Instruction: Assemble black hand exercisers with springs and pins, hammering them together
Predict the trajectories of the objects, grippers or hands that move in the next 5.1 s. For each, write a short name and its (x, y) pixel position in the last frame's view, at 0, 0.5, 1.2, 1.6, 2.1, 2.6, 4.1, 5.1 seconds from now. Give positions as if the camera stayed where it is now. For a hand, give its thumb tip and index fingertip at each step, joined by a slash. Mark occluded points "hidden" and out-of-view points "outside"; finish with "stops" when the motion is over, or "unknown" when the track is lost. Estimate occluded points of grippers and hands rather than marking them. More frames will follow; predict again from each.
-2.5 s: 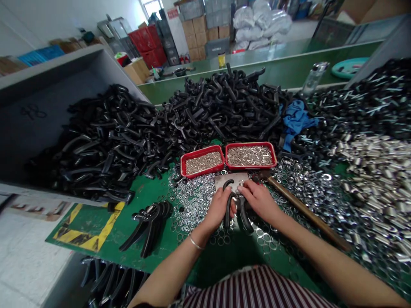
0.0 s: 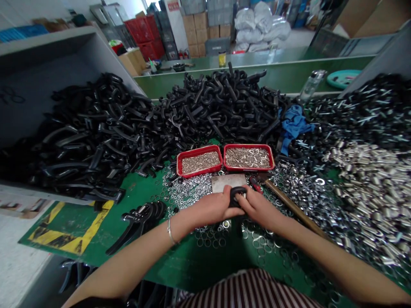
black gripper handle with spring: (239, 202) (232, 205) (232, 205) (232, 204) (230, 206) (232, 207) (229, 203) (221, 202)
black hooked gripper handle: (234, 193) (223, 195) (223, 195) (227, 189) (229, 187) (232, 185) (237, 193) (233, 197)
wooden-handled hammer: (295, 210) (295, 210) (295, 210) (295, 209) (294, 207) (294, 206) (312, 205) (310, 205)
small metal pin: hidden hidden (236, 169) (236, 187) hidden hidden hidden hidden
left hand: (243, 214)/(231, 196) (232, 158)/(232, 158) (233, 156)/(234, 157) (226, 183)/(225, 185) (229, 190)/(228, 193) (231, 190)/(229, 192) (228, 197)/(222, 186) (190, 162)/(191, 163)
right hand: (237, 197)/(237, 196) (241, 161)/(244, 160) (240, 169)/(240, 172) (239, 180)/(241, 182) (246, 184)/(248, 181) (274, 193)/(281, 195) (278, 182)/(278, 179) (214, 160)/(216, 162)

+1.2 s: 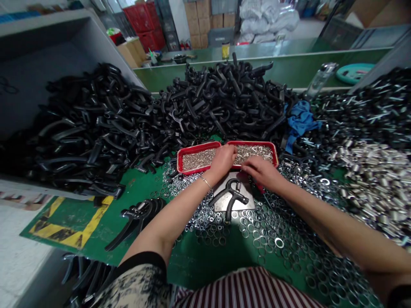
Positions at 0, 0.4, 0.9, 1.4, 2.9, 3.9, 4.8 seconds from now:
black gripper handle with spring: (232, 203) (232, 202) (231, 203) (232, 204) (229, 201) (221, 199) (221, 199)
black hooked gripper handle: (223, 192) (228, 187) (230, 184) (233, 183) (238, 190) (234, 195) (234, 195)
wooden-handled hammer: (302, 212) (300, 210) (298, 208) (297, 206) (317, 206) stops
small metal pin: (238, 166) (237, 184) hidden hidden hidden hidden hidden
left hand: (235, 153)/(236, 154) (227, 180)/(226, 182) (230, 187)/(228, 190) (232, 187)/(230, 190) (228, 195)/(223, 184) (190, 158)/(191, 158) (191, 157)/(194, 156)
right hand: (242, 167)/(241, 170) (241, 178)/(242, 180) (247, 181)/(249, 179) (276, 191)/(283, 194) (281, 181)/(281, 177) (215, 156)/(217, 159) (206, 151)/(205, 151)

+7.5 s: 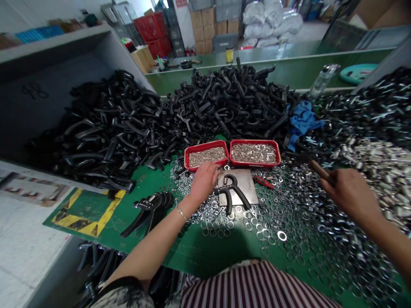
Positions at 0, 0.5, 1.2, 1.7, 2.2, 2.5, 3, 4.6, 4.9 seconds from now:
black gripper handle with spring: (228, 198) (228, 198) (228, 198) (228, 198) (227, 197) (228, 196) (228, 197) (229, 191) (167, 205)
black hooked gripper handle: (239, 192) (239, 192) (239, 192) (239, 192) (239, 190) (239, 190) (240, 190) (243, 194) (184, 210)
wooden-handled hammer: (334, 181) (268, 194) (273, 202) (281, 208) (279, 206) (278, 206) (278, 206) (260, 181) hidden
left hand: (219, 170)/(220, 167) (199, 154)/(199, 154) (216, 172)/(218, 170) (215, 177)/(216, 175) (225, 173)/(226, 174) (225, 174)/(227, 175) (225, 174)/(226, 176) (231, 201)/(226, 200) (168, 216)/(165, 215)
right hand: (319, 180)/(326, 181) (253, 192)/(255, 195) (258, 191)/(263, 202) (265, 201)/(266, 209) (260, 198)/(263, 208) (260, 197)/(263, 207) (258, 198)/(261, 206) (246, 181)/(250, 185) unknown

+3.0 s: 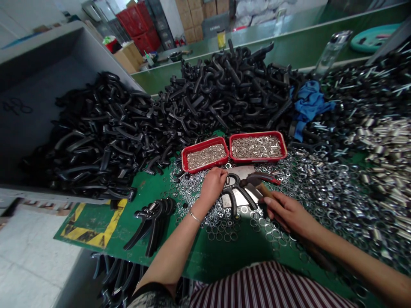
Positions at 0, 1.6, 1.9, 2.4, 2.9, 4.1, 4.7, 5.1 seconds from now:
black gripper handle with spring: (232, 198) (232, 191) (166, 215) hidden hidden hidden hidden hidden
black hooked gripper handle: (243, 190) (247, 194) (184, 220) hidden hidden hidden hidden hidden
wooden-handled hammer: (287, 210) (264, 183) hidden hidden hidden hidden hidden hidden
stack of black hand grippers: (153, 220) (153, 220) (153, 220) (145, 230) (135, 225) outside (89, 292) (89, 287)
left hand: (226, 174)/(227, 176) (235, 203)/(230, 201) (167, 230)/(165, 228) (139, 229)/(141, 234) (125, 230)/(146, 220) outside outside (78, 299)/(86, 294)
right hand: (264, 199)/(268, 207) (249, 181)/(254, 184) unknown

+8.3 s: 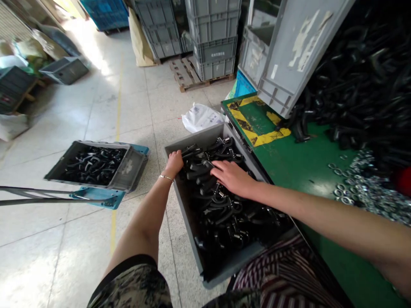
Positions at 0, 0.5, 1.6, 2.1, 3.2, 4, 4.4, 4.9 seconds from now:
left hand: (179, 159)/(182, 153) (192, 183)/(197, 170) (203, 167)/(202, 165) (203, 210)/(194, 218) (213, 201)/(205, 194) (200, 162)/(189, 150) (204, 162)/(195, 153) (304, 145)/(314, 142)
right hand: (217, 177)/(212, 175) (261, 206)/(248, 197) (261, 236)/(255, 236) (265, 244)/(260, 240) (240, 248)/(235, 251) (239, 240)/(235, 245) (240, 252)/(233, 251) (344, 295)/(321, 283)

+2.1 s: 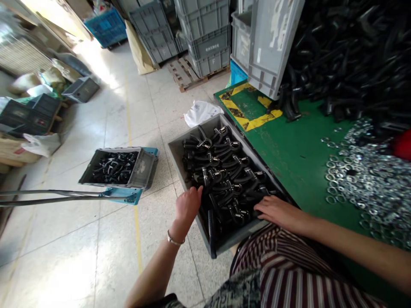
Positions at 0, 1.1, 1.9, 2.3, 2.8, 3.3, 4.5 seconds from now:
left hand: (204, 192)/(197, 200) (214, 186)/(208, 180) (201, 153)/(191, 143) (205, 152)/(196, 145) (294, 123)/(305, 119) (359, 111)/(344, 111) outside
right hand: (260, 216)/(256, 214) (239, 222)/(236, 225) (238, 216)/(235, 221) (240, 226)/(233, 226) (325, 248)/(307, 241) outside outside

